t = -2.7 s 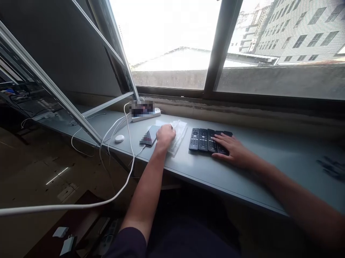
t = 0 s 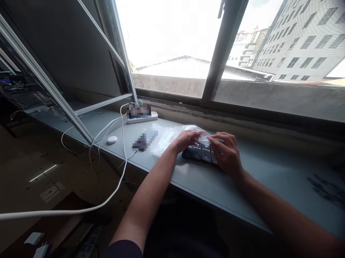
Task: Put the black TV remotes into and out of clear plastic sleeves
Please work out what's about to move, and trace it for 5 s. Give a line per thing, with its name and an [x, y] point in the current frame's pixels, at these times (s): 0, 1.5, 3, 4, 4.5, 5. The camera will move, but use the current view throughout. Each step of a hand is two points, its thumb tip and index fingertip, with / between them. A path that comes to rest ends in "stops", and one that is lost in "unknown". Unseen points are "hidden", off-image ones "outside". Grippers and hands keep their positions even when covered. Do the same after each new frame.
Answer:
clear plastic sleeve: [195, 133] [199, 134] [200, 135] [191, 128] [190, 127] [194, 130]
left hand: [201, 131]/[203, 132] [203, 129]/[202, 132] [204, 127]/[203, 134] [178, 118]/[182, 119] [173, 115]/[179, 118] [178, 117]/[186, 119]
right hand: [213, 144]/[205, 138] [209, 146]/[204, 138] [206, 148]/[200, 142] [200, 154]/[197, 141] [201, 153]/[197, 144] [201, 153]/[198, 140]

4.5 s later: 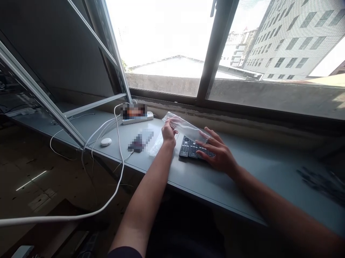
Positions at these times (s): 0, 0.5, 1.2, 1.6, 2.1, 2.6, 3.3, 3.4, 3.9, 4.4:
black TV remote: hidden hidden hidden hidden [222, 153] [222, 151] [228, 146] [227, 139] [225, 139] [222, 137]
left hand: [169, 115]/[175, 118] [174, 117]/[182, 119] [193, 124]/[199, 124] [185, 121]/[190, 123] [178, 120]/[179, 120] stops
right hand: [198, 152]/[194, 143] [198, 152]/[194, 140] [199, 151]/[194, 139] [200, 151]/[194, 139] [213, 139]/[208, 134] [218, 144]/[220, 140] [222, 139]/[224, 139] [223, 134]/[223, 136] [224, 133]/[213, 135] [224, 132]/[215, 131]

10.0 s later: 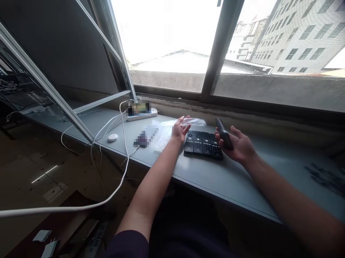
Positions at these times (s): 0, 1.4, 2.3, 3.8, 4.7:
clear plastic sleeve: [185, 123] [185, 122] [185, 121] [178, 120] [182, 120]
black TV remote: [224, 134] [220, 138] [225, 131] [214, 137] [213, 138]
left hand: [184, 117]/[185, 116] [185, 117]/[185, 116] [184, 115]/[184, 114] [184, 115]/[186, 112] [189, 117]/[193, 113]
right hand: [230, 128]/[218, 128] [214, 138]/[216, 133] [226, 128]/[219, 127] [216, 135]/[211, 134] [214, 137]/[209, 135]

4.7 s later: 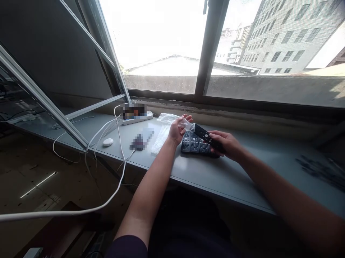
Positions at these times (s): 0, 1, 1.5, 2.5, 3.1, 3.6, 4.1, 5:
black TV remote: [208, 137] [209, 135] [208, 135] [209, 133] [210, 130] [209, 128] [210, 128] [203, 129]
left hand: [184, 118]/[187, 113] [185, 118]/[187, 113] [195, 119]/[195, 117] [189, 116]/[194, 117] [190, 121]/[190, 118] [192, 120]/[195, 120] [188, 118]/[192, 117] [200, 122]/[202, 123]
right hand: [209, 135]/[204, 134] [211, 133]/[206, 131] [209, 134]/[205, 132] [211, 132]/[208, 130] [212, 131]/[214, 130] [216, 127]/[219, 127] [217, 126]/[220, 126] [208, 133]/[207, 128]

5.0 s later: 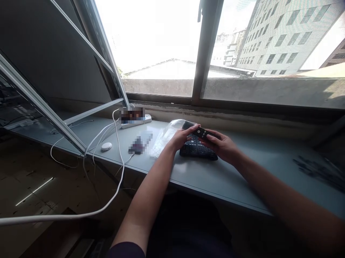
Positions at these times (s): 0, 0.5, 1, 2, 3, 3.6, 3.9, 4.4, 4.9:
clear plastic sleeve: [178, 125] [185, 118] [185, 119] [180, 124] [176, 123] [177, 122] [171, 122] [169, 121] [171, 120]
black TV remote: [201, 132] [205, 127] [205, 129] [200, 131] [195, 131] [188, 129] [181, 126] [180, 125] [177, 122]
left hand: [198, 125]/[199, 126] [197, 124]/[193, 129] [200, 127]/[193, 133] [178, 115]/[185, 115] [188, 118]/[189, 120] [196, 123]/[195, 125] [188, 119]/[187, 120] [190, 120]/[188, 121] [197, 125]/[194, 125]
right hand: [206, 136]/[205, 130] [211, 131]/[212, 128] [210, 132]/[211, 129] [209, 133]/[209, 132] [205, 135]/[207, 135] [202, 138]/[202, 135] [204, 135]/[203, 133] [203, 137]/[200, 133] [203, 142]/[196, 136]

